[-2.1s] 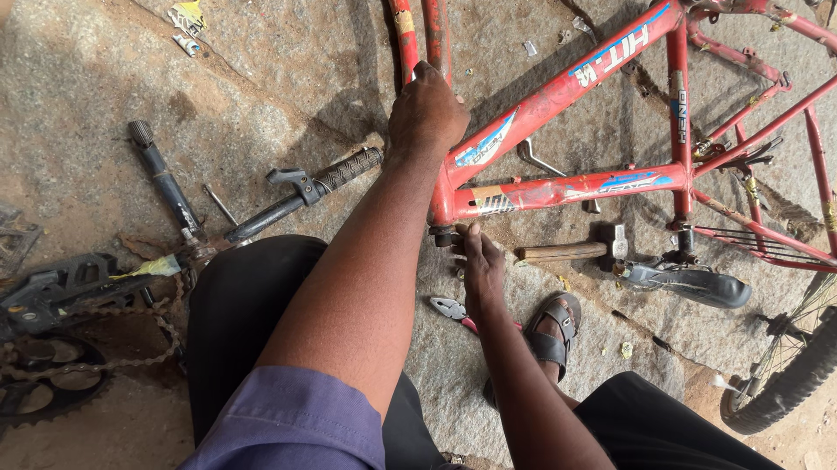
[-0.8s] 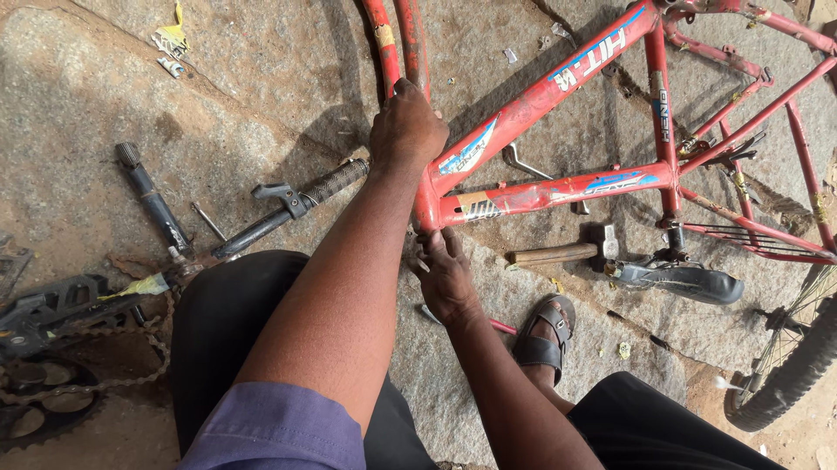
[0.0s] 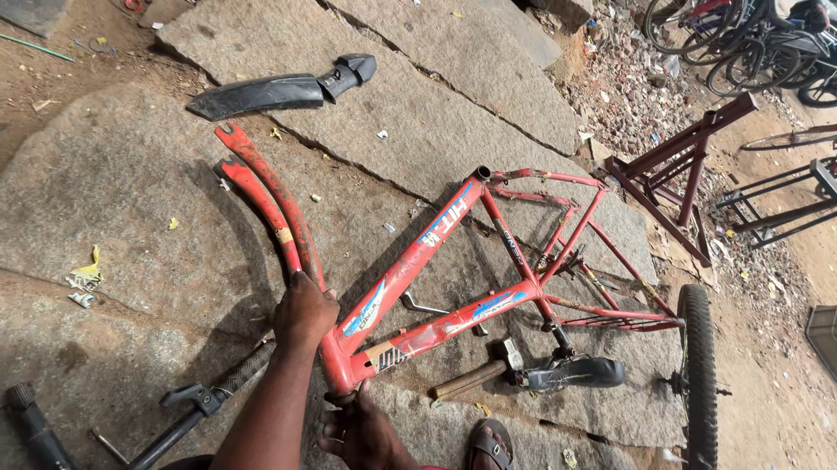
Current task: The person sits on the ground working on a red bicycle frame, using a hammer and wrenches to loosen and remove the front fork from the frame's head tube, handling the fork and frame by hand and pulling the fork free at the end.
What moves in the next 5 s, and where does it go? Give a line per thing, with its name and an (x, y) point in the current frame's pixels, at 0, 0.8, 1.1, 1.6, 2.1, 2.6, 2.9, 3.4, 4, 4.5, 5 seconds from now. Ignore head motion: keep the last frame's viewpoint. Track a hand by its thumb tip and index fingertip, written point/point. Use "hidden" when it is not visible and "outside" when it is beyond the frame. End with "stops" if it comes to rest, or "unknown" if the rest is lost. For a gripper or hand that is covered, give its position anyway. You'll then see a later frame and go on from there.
red front fork: (281, 213) (278, 212) (264, 209) (269, 237) (267, 250) (266, 247) (266, 244) (260, 226) (261, 220) stops
small metal locknut: (345, 405) (348, 402) (339, 410) (336, 412) (329, 420) stops
left hand: (332, 292)/(302, 283) (334, 296)/(301, 284) (322, 302)/(289, 292) (309, 309)/(270, 295) (301, 312)/(264, 302) (303, 312)/(260, 300) (304, 313)/(263, 299) (311, 312)/(275, 300) stops
right hand: (364, 383)/(334, 397) (333, 405)/(338, 407) (317, 416)/(329, 415) (312, 416)/(331, 405) (295, 428)/(318, 421) (299, 427)/(328, 401) (300, 430)/(330, 400) (308, 423)/(322, 413) (312, 428)/(330, 414) (317, 417)/(326, 416) (339, 394)/(318, 404)

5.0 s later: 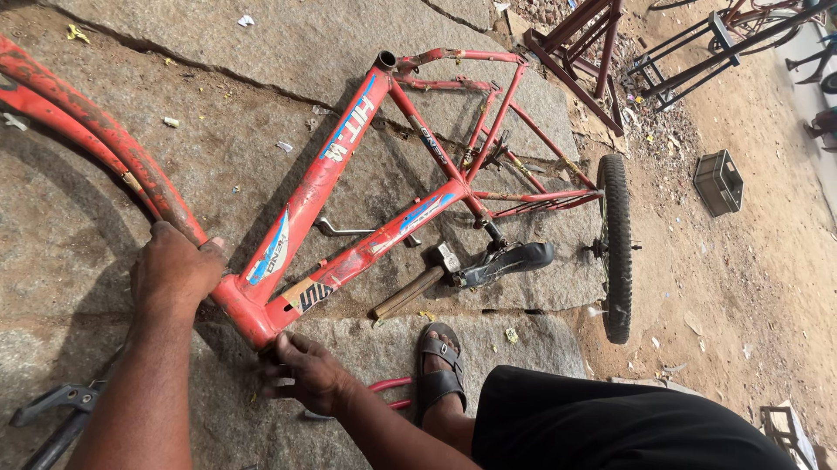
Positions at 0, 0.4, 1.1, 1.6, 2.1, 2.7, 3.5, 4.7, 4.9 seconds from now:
red front fork: (105, 144) (104, 144) (103, 142) (108, 138) (112, 138) (116, 139) (118, 137) (155, 157) (153, 152)
small metal locknut: (273, 354) (278, 358) (281, 350) (283, 352) (287, 347) (288, 347) (290, 348) (329, 371) (329, 371)
left hand: (222, 247)/(170, 239) (221, 245)/(170, 236) (225, 243)/(174, 233) (227, 241)/(175, 230) (231, 239)/(181, 232) (233, 240)/(185, 234) (232, 239)/(180, 229) (229, 231)/(176, 214) (232, 229)/(176, 213)
right hand: (273, 325)/(253, 340) (276, 319)/(249, 339) (276, 329)/(252, 331) (285, 320)/(253, 337) (296, 325)/(264, 341) (298, 327)/(270, 344) (296, 331)/(272, 341) (286, 300)/(294, 317) (294, 291)/(288, 311)

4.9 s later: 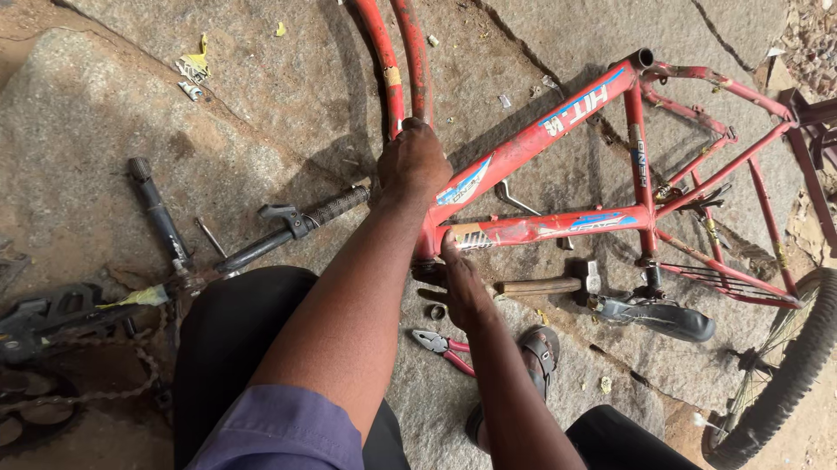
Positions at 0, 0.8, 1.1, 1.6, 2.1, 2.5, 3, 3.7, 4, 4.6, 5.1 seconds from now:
red front fork: (405, 65) (406, 73) (401, 71) (392, 81) stops
left hand: (438, 156)/(405, 122) (435, 158)/(409, 128) (442, 148)/(400, 81) (477, 139)/(438, 86) (438, 200)/(420, 177) (398, 204)/(379, 189) (447, 184)/(440, 197) (427, 233)/(427, 241) (416, 245)/(417, 252) (414, 255)/(419, 262) (421, 254)/(437, 273)
right hand: (455, 233)/(433, 247) (480, 237)/(448, 251) (475, 248)/(437, 256) (467, 254)/(418, 269) (514, 200)/(495, 226) (531, 252)/(534, 212) (509, 245)/(507, 207) (555, 272)/(552, 228) (561, 286)/(557, 235) (548, 274)/(546, 227) (554, 277)/(550, 233)

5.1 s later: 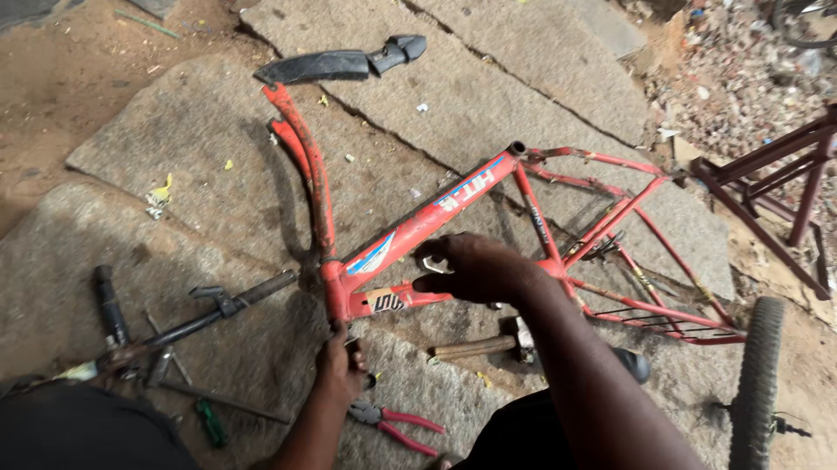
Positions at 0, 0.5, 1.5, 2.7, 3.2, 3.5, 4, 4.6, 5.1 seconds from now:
wide dark threaded headset ring: (341, 329) (342, 331) (339, 337) (335, 347) (335, 348) (336, 349) (335, 350) (351, 346) (358, 377)
left hand: (341, 309)/(360, 327) (337, 316)/(349, 331) (332, 323)/(343, 328) (315, 345)/(325, 347) (310, 351)/(318, 364) (308, 353)/(326, 385) (329, 344)/(335, 384) (340, 369)/(332, 357) (323, 352)/(330, 361)

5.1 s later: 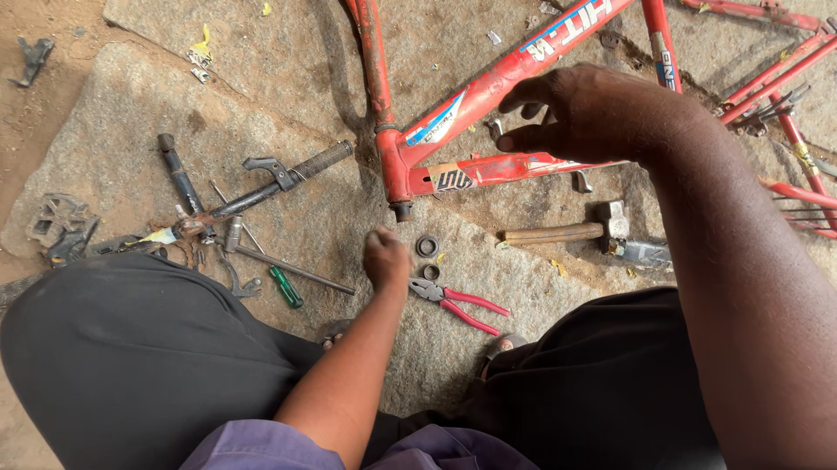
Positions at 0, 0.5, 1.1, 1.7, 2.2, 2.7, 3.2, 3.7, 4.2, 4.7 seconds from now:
red bicycle frame: (666, 68) (666, 68) (666, 68) (666, 68) (666, 68) (666, 68) (666, 68) (666, 68) (678, 76) (599, 182)
red front fork: (370, 39) (370, 39) (370, 39) (370, 39) (370, 39) (370, 39) (370, 39) (370, 39) (373, 17) (368, 52)
left hand: (393, 221)/(400, 230) (386, 203)/(404, 207) (391, 208)/(405, 212) (420, 238)/(426, 229) (410, 237)/(408, 234) (419, 242)/(421, 234) (422, 245)/(421, 231) (419, 245)/(422, 230) (409, 188)/(408, 191) (442, 229)/(441, 236)

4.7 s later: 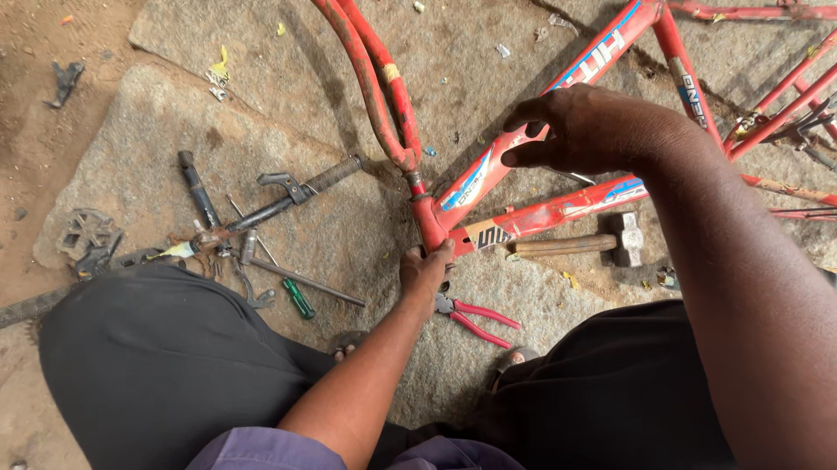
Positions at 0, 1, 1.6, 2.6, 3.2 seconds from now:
red bicycle frame: (608, 195) (635, 193) (627, 180) (636, 207) (577, 210)
red front fork: (373, 72) (380, 91) (349, 58) outside (125, 12)
left hand: (449, 240)/(449, 248) (422, 184)/(424, 185) (434, 162)/(403, 133) (317, 8)/outside (280, 73)/(239, 24)
right hand: (505, 162)/(503, 124) (489, 259)/(489, 225) (494, 266)/(483, 220) (450, 238)/(441, 218) (415, 225)/(413, 212)

